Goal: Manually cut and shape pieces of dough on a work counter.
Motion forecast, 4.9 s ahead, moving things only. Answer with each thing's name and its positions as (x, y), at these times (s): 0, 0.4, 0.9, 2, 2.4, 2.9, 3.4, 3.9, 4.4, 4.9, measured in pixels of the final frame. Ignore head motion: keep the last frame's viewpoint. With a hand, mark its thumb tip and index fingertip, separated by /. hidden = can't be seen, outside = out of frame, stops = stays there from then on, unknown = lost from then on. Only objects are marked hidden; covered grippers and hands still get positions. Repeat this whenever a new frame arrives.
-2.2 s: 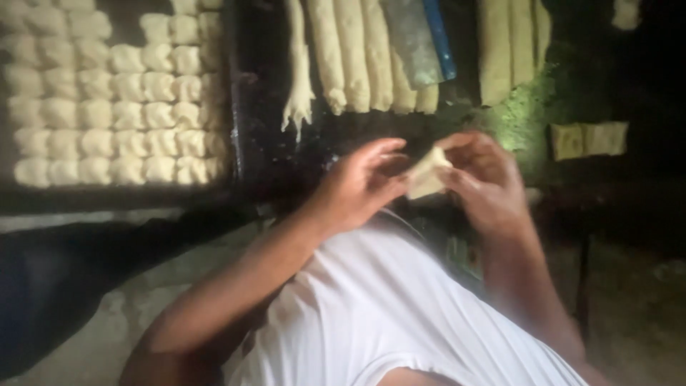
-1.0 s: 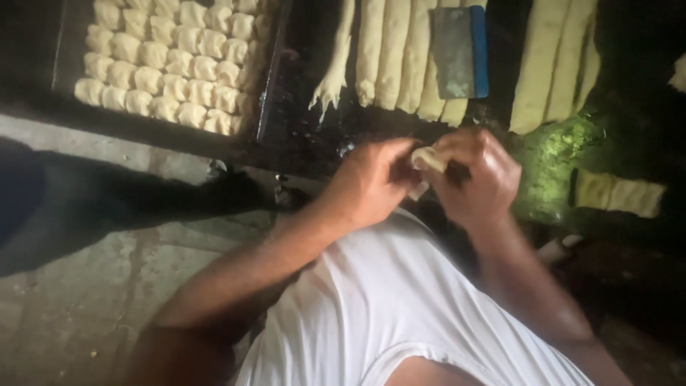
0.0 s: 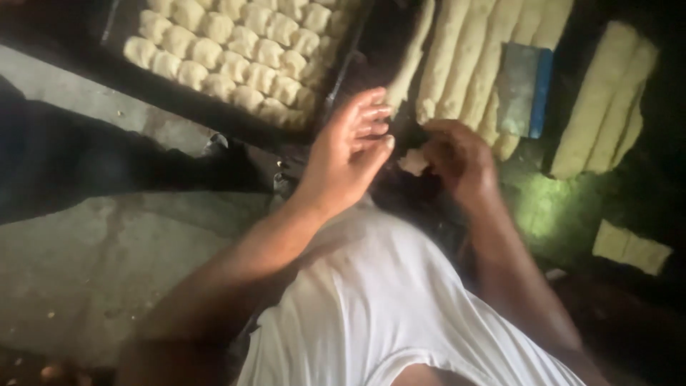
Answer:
small cut dough piece: (413, 162) (411, 165) (313, 2) hidden hidden hidden hidden hidden hidden hidden
small cut dough piece: (612, 241) (612, 241) hidden hidden (592, 228) (435, 168) (418, 175) (375, 153) (379, 170) (377, 142)
left hand: (390, 138)/(381, 88) (292, 133)/(284, 105) (240, 152)/(234, 130) (304, 128)/(307, 118) (410, 165)/(415, 150) (420, 166)/(432, 155) (434, 196)/(422, 174) (374, 166)/(358, 163) (393, 186)/(395, 146) (386, 142)/(387, 125)
right hand: (440, 144)/(433, 133) (419, 161)/(417, 147) outside (593, 166)/(582, 153) (596, 237)/(602, 231) (440, 187)/(443, 166) (443, 163)/(442, 147) (457, 238)/(452, 213) (401, 148)/(396, 138) (415, 176)/(414, 187)

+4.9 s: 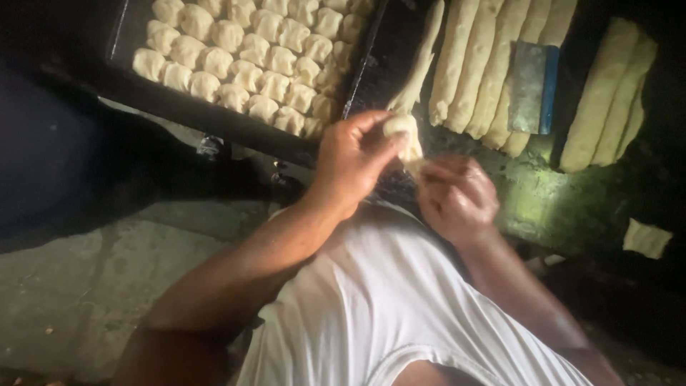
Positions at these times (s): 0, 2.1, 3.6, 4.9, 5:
square cut dough piece: (646, 238) (646, 238) (412, 181) (408, 155) (413, 159)
left hand: (405, 138)/(406, 122) (269, 145)/(262, 133) (419, 180)/(429, 171) (388, 175)/(383, 139) (393, 173)/(388, 157)

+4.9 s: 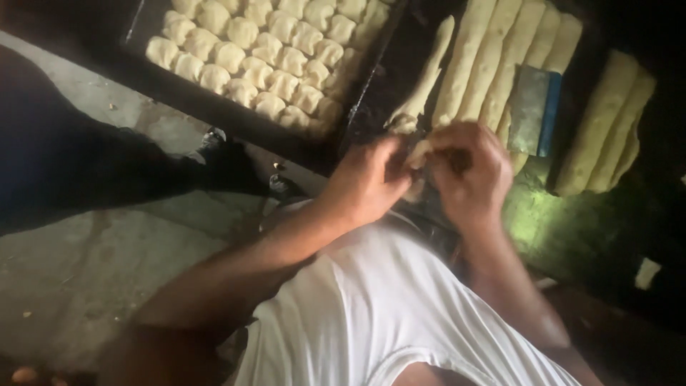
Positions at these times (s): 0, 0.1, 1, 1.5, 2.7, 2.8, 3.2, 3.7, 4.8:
small dough offcut: (647, 273) (647, 273) (647, 273) (647, 273) (647, 273) (647, 273) (631, 279) (551, 260) hidden
metal dough scraper with blue handle: (534, 112) (534, 112) (534, 112) (534, 112) (534, 112) (534, 112) (534, 112) (534, 112) (523, 140)
left hand: (407, 170)/(405, 135) (413, 168)/(409, 152) (303, 152)/(285, 103) (262, 173)/(260, 157) (303, 160)/(306, 150) (308, 164)/(314, 155) (399, 193)/(407, 187) (436, 218)/(438, 210) (357, 186)/(360, 169)
right hand: (435, 150)/(439, 139) (439, 157)/(442, 149) (360, 51)/(362, 47) outside (418, 13)/(415, 10) (475, 65)/(466, 43) (646, 275)/(648, 256) (555, 262)/(568, 249) (525, 110)/(538, 88)

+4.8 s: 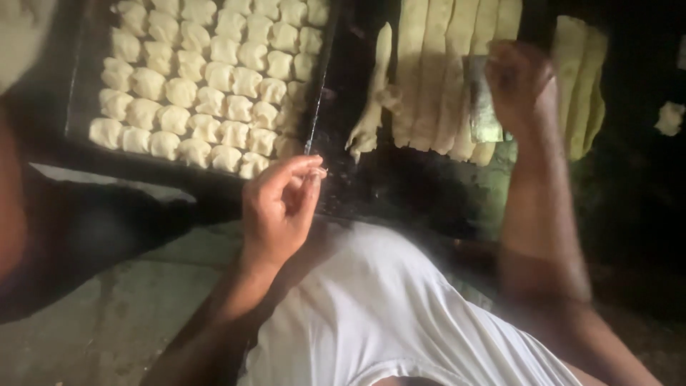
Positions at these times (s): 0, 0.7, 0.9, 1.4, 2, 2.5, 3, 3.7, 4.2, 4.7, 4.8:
metal dough scraper with blue handle: (488, 99) (419, 48) stops
long dough strip: (508, 27) (480, 79) (497, 70) (583, 192) (568, 207) (640, 216) (617, 212) (611, 205) (608, 201) (611, 201) (605, 200)
left hand: (317, 177)/(316, 160) (365, 177)/(365, 161) (414, 169)/(415, 146) (498, 192)/(515, 167) (479, 186)/(458, 182) (556, 190)/(532, 187) (562, 201)/(552, 185) (539, 200)/(527, 186) (504, 200)/(498, 179) (511, 205)/(509, 184) (507, 205)/(508, 184)
right hand: (482, 69)/(489, 45) (504, 12)/outside (507, 86)/(519, 57) (619, 224)/(638, 190) (627, 231)/(633, 223) outside (629, 241)/(651, 225) (606, 219)/(609, 203) (569, 216)/(575, 199) (531, 221)/(536, 201) (525, 221)/(531, 200)

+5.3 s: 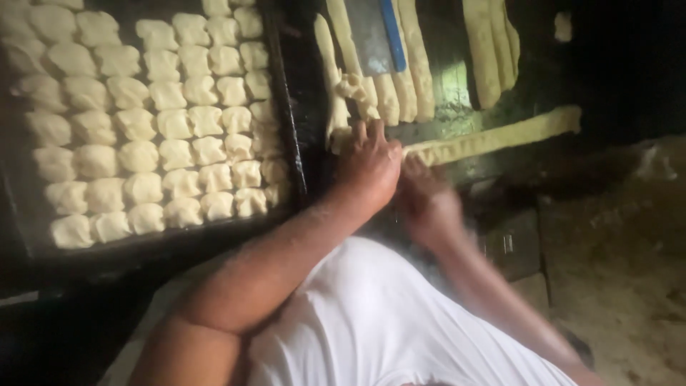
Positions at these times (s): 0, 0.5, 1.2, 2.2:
metal dough scraper with blue handle: (377, 32) (377, 32) outside (426, 137)
long dough strip: (480, 143) (457, 149) (403, 117) (403, 117)
left hand: (387, 159)/(389, 151) (366, 142)/(362, 120) (290, 148)/(279, 130) (329, 154)/(328, 144)
right hand: (408, 189)/(403, 170) (376, 188)/(371, 166) outside (424, 130)/(434, 102)

